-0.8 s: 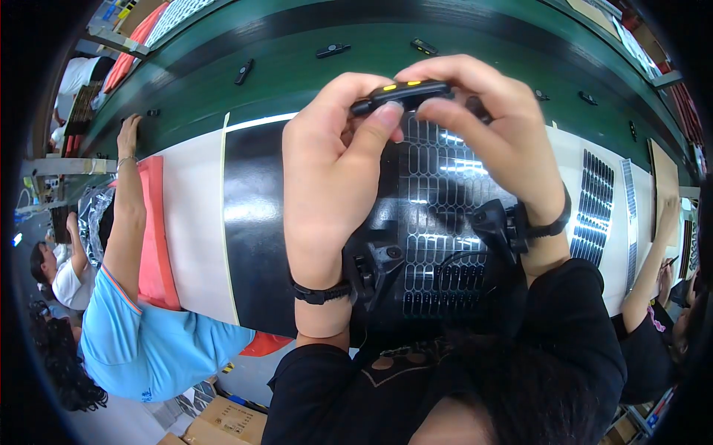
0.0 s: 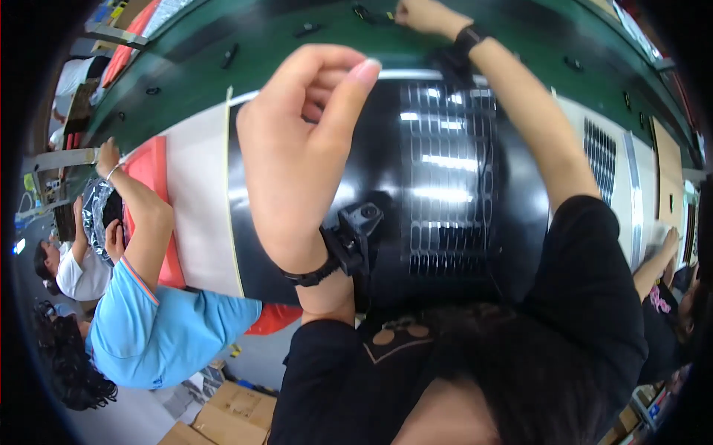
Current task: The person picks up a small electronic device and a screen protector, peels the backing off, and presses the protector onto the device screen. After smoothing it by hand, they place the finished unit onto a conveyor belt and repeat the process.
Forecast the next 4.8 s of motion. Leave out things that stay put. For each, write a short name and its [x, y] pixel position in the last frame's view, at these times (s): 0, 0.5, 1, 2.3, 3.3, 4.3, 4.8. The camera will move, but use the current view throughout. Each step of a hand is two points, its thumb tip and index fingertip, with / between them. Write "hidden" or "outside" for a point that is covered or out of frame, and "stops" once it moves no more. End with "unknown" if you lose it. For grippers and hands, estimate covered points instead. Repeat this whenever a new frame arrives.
small black electronic device: [390, 17] [443, 142] [436, 143] [425, 43] [467, 62] hidden hidden
small black electronic device: hidden hidden hidden hidden [409, 8] [409, 8] [343, 13]
black oval screen protector: hidden hidden hidden [412, 47] [462, 70] hidden hidden
black oval screen protector: hidden hidden hidden outside outside [270, 2] outside
left hand: [364, 71]/[356, 65] [445, 238]/[452, 225] [455, 256]/[460, 250] [384, 62]/outside [425, 65]/outside [315, 41]/[272, 9] [320, 57]/outside
right hand: [402, 33]/[404, 19] [450, 150]/[449, 128] [443, 155]/[445, 131] [430, 72]/[406, 50] [460, 93]/[446, 49] [415, 9]/outside [347, 32]/[353, 19]

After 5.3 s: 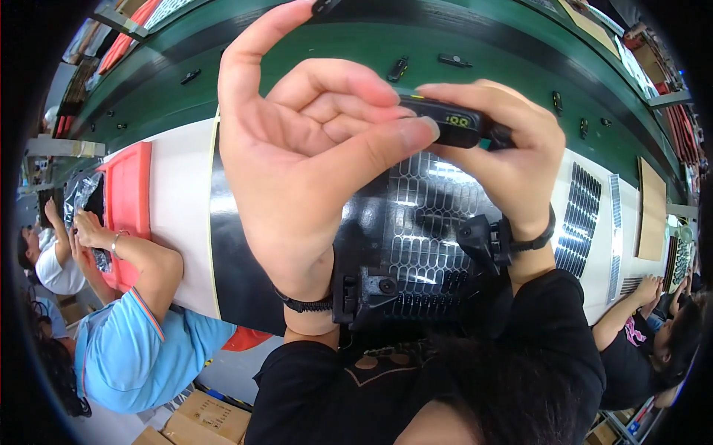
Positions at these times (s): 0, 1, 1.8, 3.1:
small black electronic device: [448, 121] [475, 138] [443, 77] [464, 68]
small black electronic device: [453, 60] [453, 60] [453, 60] [499, 143]
black oval screen protector: [325, 6] [396, 33] [381, 31] [481, 139]
left hand: [411, 141]/[314, 8] [407, 121]/[388, 38] [385, 100]/[373, 49] [439, 131]/[427, 119]
right hand: [431, 139]/[431, 90] [461, 154]/[461, 108] [459, 82]/[446, 70] [466, 160]/[472, 113]

